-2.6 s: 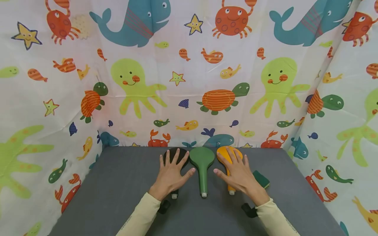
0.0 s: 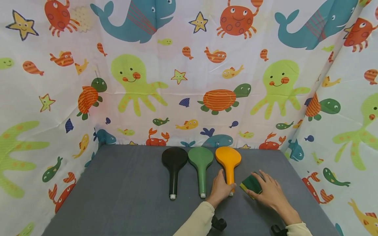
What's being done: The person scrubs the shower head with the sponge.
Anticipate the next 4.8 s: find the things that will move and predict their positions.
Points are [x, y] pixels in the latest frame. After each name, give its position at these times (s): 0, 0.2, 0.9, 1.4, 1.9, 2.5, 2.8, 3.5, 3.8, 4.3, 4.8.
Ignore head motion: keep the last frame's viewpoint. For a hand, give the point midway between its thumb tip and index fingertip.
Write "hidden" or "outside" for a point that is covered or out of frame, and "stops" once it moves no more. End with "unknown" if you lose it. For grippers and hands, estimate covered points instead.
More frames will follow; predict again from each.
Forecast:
orange shower head: [229, 163] [229, 163] [229, 164] [229, 164] [231, 161] [229, 156] [225, 153] [213, 151] [208, 149] [202, 150] [202, 149]
green and yellow sponge: [251, 186] [251, 186] [251, 183] [251, 183] [252, 183] [252, 179] [252, 175] [248, 163] [241, 159] [228, 156] [218, 156]
left hand: [230, 175] [232, 176] [232, 179] [232, 177] [231, 176] [228, 172] [222, 170] [207, 170] [201, 170] [194, 172] [194, 173]
right hand: [249, 181] [248, 182] [249, 184] [249, 184] [250, 183] [250, 177] [249, 174] [243, 166] [234, 163] [220, 162] [210, 164]

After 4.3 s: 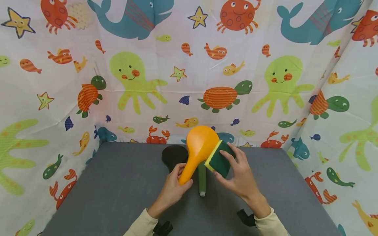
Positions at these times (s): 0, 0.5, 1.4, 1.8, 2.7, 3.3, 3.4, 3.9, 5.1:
orange shower head: [199, 149] [199, 149] [199, 150] [199, 150] [198, 152] [198, 153] [199, 153] [200, 153] [199, 164]
green and yellow sponge: [219, 159] [211, 159] [209, 160] [209, 161] [220, 156] [219, 157] [217, 158] [213, 163] [224, 155]
left hand: [193, 171] [193, 172] [194, 172] [193, 173] [189, 176] [189, 175] [190, 175] [191, 175] [187, 184]
right hand: [219, 162] [209, 163] [206, 164] [206, 166] [217, 160] [216, 161] [214, 162] [210, 167] [221, 159]

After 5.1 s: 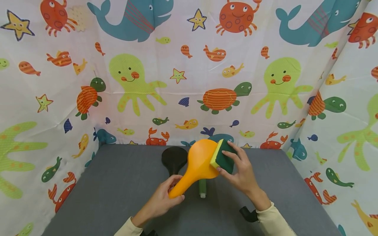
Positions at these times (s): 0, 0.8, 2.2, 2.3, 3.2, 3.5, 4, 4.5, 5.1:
orange shower head: [199, 165] [200, 163] [203, 170] [203, 169] [202, 171] [203, 173] [203, 169] [203, 170] [205, 172]
green and yellow sponge: [224, 157] [215, 163] [224, 156] [223, 156] [222, 158] [225, 157] [219, 156] [217, 157] [220, 153]
right hand: [221, 160] [212, 168] [221, 159] [219, 160] [219, 162] [222, 160] [216, 161] [214, 161] [217, 156]

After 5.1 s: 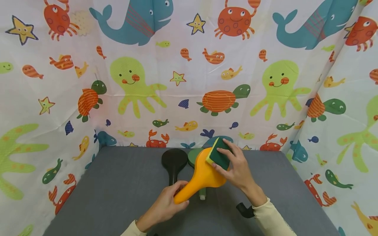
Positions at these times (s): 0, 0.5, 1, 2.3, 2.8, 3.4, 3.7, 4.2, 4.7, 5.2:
orange shower head: [204, 174] [202, 174] [199, 178] [198, 159] [198, 158] [198, 157] [198, 157] [196, 160] [196, 162] [196, 159]
green and yellow sponge: [219, 154] [212, 157] [205, 159] [207, 164] [214, 162] [219, 159] [217, 162] [223, 159] [224, 158] [219, 163]
left hand: [192, 192] [193, 189] [194, 188] [195, 181] [193, 180] [192, 179] [191, 178] [188, 180] [186, 182] [188, 177]
right hand: [216, 157] [208, 161] [201, 164] [204, 169] [212, 167] [216, 163] [215, 166] [221, 163] [222, 161] [218, 167]

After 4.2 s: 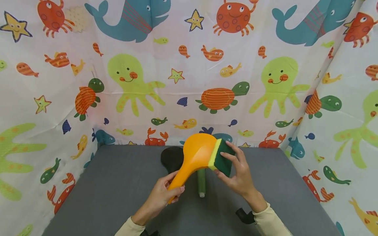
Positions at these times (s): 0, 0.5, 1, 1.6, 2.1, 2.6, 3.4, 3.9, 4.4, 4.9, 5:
orange shower head: [195, 159] [195, 160] [195, 157] [197, 150] [197, 148] stops
green and yellow sponge: [222, 157] [223, 156] [218, 161] [213, 160] [209, 163] [204, 167] [199, 173] [201, 172] [206, 165] [202, 172] [201, 174]
left hand: [187, 178] [185, 180] [188, 175] [191, 165] [190, 164] [190, 164] [190, 161] [191, 164] [193, 169] [192, 165] [192, 164]
right hand: [220, 161] [221, 159] [217, 165] [211, 164] [205, 167] [202, 172] [197, 181] [199, 179] [202, 172] [198, 179] [197, 181]

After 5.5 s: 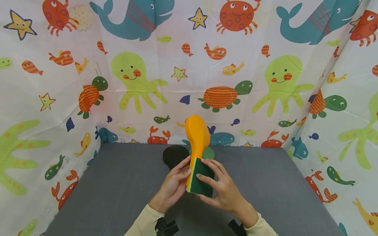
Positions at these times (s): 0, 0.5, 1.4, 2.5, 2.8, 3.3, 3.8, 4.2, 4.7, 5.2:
orange shower head: [197, 144] [197, 144] [198, 144] [198, 143] [198, 145] [199, 146] [200, 147] [200, 149] [202, 155] [201, 158]
green and yellow sponge: [201, 177] [204, 172] [202, 178] [202, 175] [203, 173] [204, 171] [207, 167] [210, 165] [216, 158] [221, 157]
left hand: [194, 161] [193, 163] [193, 164] [193, 163] [193, 165] [194, 166] [195, 168] [195, 170] [196, 175] [192, 178]
right hand: [198, 184] [200, 180] [199, 184] [199, 181] [200, 179] [201, 177] [205, 173] [207, 170] [214, 164] [219, 163]

